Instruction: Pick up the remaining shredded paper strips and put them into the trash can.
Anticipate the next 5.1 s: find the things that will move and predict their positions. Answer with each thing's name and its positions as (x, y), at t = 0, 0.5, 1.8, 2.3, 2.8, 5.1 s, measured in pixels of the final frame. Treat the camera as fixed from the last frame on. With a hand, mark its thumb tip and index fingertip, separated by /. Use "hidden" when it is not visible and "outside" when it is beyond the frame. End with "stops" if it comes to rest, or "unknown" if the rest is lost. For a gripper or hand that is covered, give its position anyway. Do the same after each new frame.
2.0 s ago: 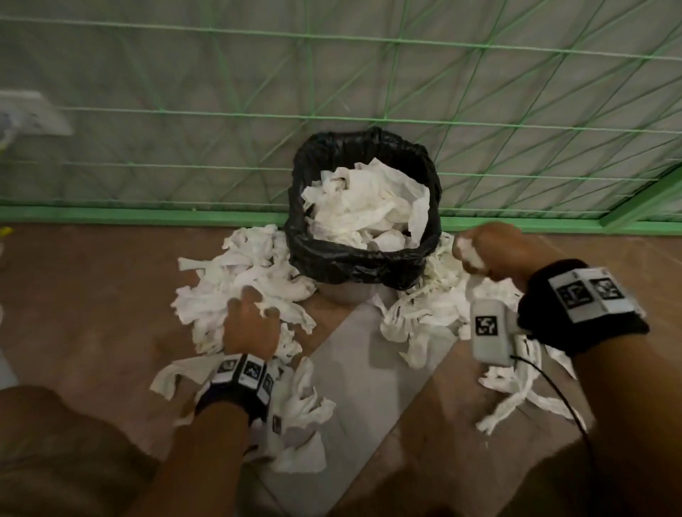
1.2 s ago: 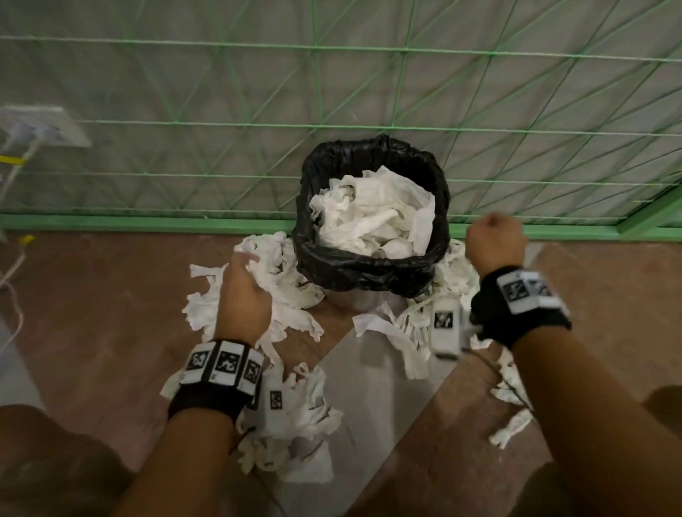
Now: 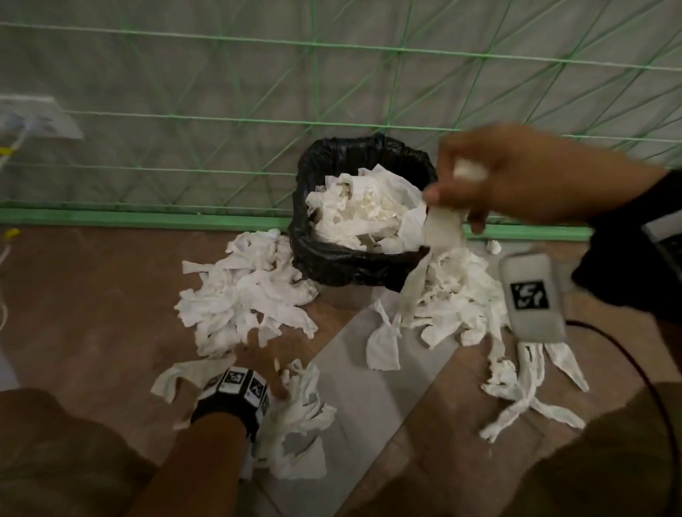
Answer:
crumpled white paper strip: hidden hidden (299, 136) (385, 170) hidden hidden
torn white paper piece: (383, 343) (383, 343) (379, 323) (414, 341) (416, 82) hidden
small white paper scrap: hidden hidden (294, 354) (294, 354) (294, 354) (271, 167)
twisted white paper strips: (524, 392) (524, 392) (524, 392) (524, 392) (524, 392) (353, 163)

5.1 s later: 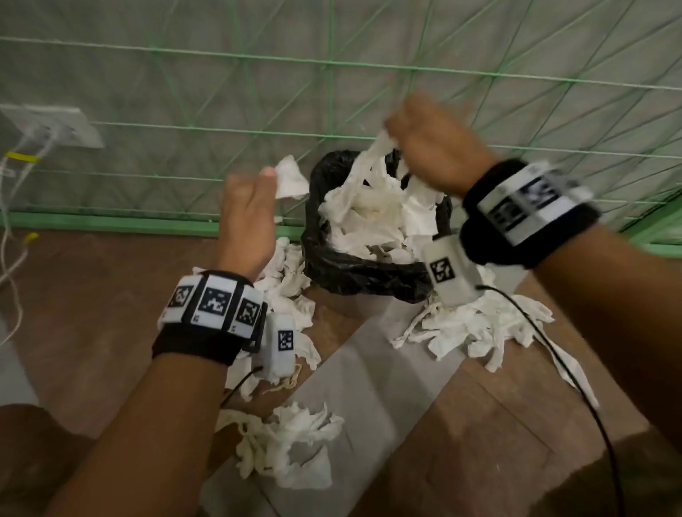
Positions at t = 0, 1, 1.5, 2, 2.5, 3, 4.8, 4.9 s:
twisted white paper strips: (368, 176) (379, 192) hidden hidden hidden hidden hidden hidden
bunch of white paper strips: (448, 325) (441, 323) (492, 244) (458, 73) (400, 173) (430, 209) hidden hidden
small white paper wad: hidden hidden hidden (249, 310) (266, 165) hidden hidden hidden
left hand: (269, 167)/(281, 195) (323, 157)/(327, 157) (290, 330)/(287, 327) (256, 328)/(256, 321) (278, 152)/(274, 163) (396, 203)/(397, 188) unknown
right hand: (401, 117)/(399, 139) (441, 333)/(443, 331) (487, 181)/(501, 222) outside/(477, 33) (431, 128)/(396, 141) (468, 334)/(482, 317) unknown

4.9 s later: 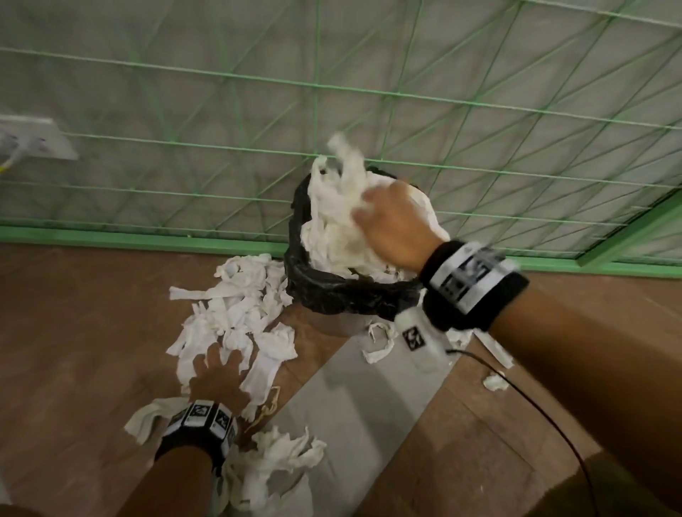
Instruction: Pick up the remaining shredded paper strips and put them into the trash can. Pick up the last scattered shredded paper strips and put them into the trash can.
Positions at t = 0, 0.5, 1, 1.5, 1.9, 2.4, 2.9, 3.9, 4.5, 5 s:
small white paper scrap: hidden hidden hidden (224, 315) (259, 237) hidden hidden hidden hidden hidden
thin white paper shred: hidden hidden hidden hidden (434, 326) (481, 276) (472, 47) hidden hidden hidden
short white paper strip: (494, 350) (494, 350) (494, 350) (494, 350) (494, 350) (494, 350) (494, 350) (490, 341) (481, 268) (427, 153)
bunch of white paper strips: (200, 330) (200, 330) (200, 330) hidden hidden hidden hidden (217, 339) (248, 277) (249, 198)

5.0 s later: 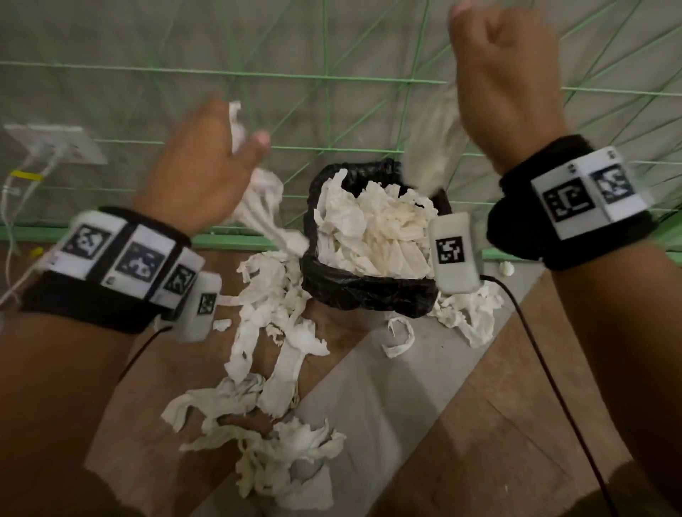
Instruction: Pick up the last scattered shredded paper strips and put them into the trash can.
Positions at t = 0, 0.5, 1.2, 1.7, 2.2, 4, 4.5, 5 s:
bunch of white paper strips: (259, 197) (339, 97) (387, 203) hidden hidden hidden hidden hidden
crumpled white paper strip: (474, 318) (471, 309) (469, 304) (513, 142) (360, 171) hidden hidden hidden
wide white paper strip: (282, 382) (282, 382) hidden hidden (288, 372) (349, 247) hidden hidden
tangled white paper clump: (296, 445) (296, 445) (296, 445) (296, 445) (296, 445) (372, 177) (367, 185) (367, 185)
long crumpled paper strip: hidden hidden hidden hidden hidden (238, 393) (209, 400) (252, 269)
left hand: (266, 121)/(244, 116) (353, 121)/(361, 112) (378, 208)/(400, 149) (271, 241)/(263, 229) (286, 388)/(288, 362) (327, 196)/(337, 170) (240, 401)/(215, 397) (254, 241)/(251, 257)
right hand: (462, 8)/(485, 60) (487, 186)/(481, 191) (475, 308)/(475, 301) (533, 91)/(543, 121) (414, 128)/(408, 137) (415, 119)/(407, 154) (492, 162)/(484, 163) (297, 428)/(285, 399)

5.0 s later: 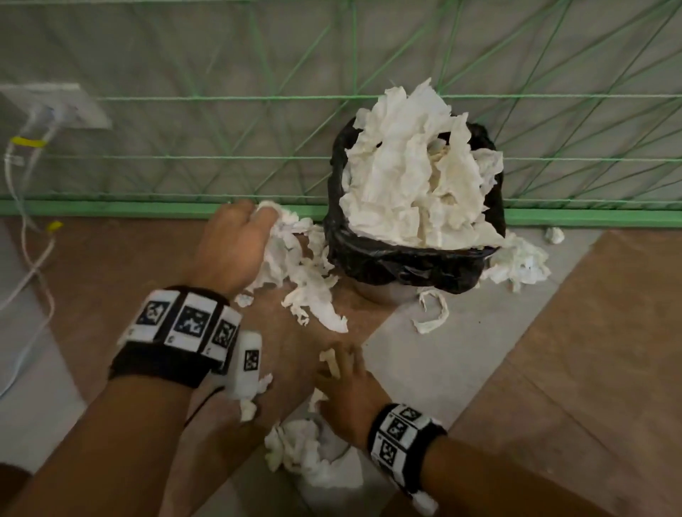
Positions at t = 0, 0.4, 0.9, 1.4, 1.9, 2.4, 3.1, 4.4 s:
long crumpled paper strip: (272, 240) (314, 219) (362, 196) (405, 175) (376, 181) hidden hidden hidden
small white paper scrap: (254, 399) (254, 399) (254, 399) (254, 399) (254, 399) (268, 399) (247, 234) hidden
crumpled white paper piece: (312, 456) (312, 456) (312, 456) (312, 456) (312, 456) (306, 453) (282, 484) hidden
small white paper clump: (517, 262) (517, 262) (517, 262) (517, 262) (517, 262) (517, 262) (517, 262) (505, 251)

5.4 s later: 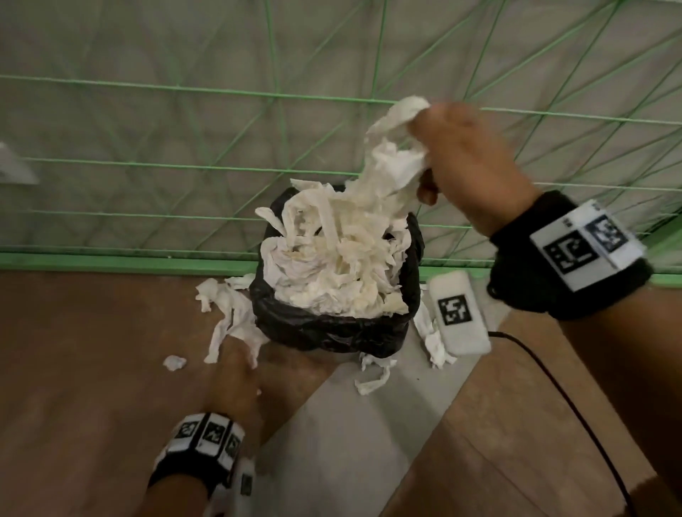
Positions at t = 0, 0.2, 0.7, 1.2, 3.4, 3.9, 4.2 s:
small white paper clump: (389, 160) (318, 217) hidden hidden hidden hidden hidden
torn white paper strips: (243, 336) (196, 306) (293, 204) hidden hidden hidden hidden
white paper shreds: (432, 336) (434, 331) (437, 326) (420, 318) hidden hidden hidden
wide crumpled paper strips: (226, 304) (226, 304) hidden hidden (325, 200) (281, 241) hidden
twisted white paper strip: hidden hidden hidden hidden hidden (471, 213) (348, 245)
left hand: (249, 353)/(245, 347) (206, 294)/(214, 309) (321, 243)/(323, 264) (349, 249)/(364, 224) (305, 190)/(323, 167) (323, 270)/(333, 281) (295, 245)/(331, 238)
right hand: (410, 120)/(403, 153) (329, 231)/(347, 220) (438, 303)/(461, 297) (432, 324)/(436, 321) (380, 336)/(378, 314) (478, 170)/(472, 176) (354, 197)/(361, 185)

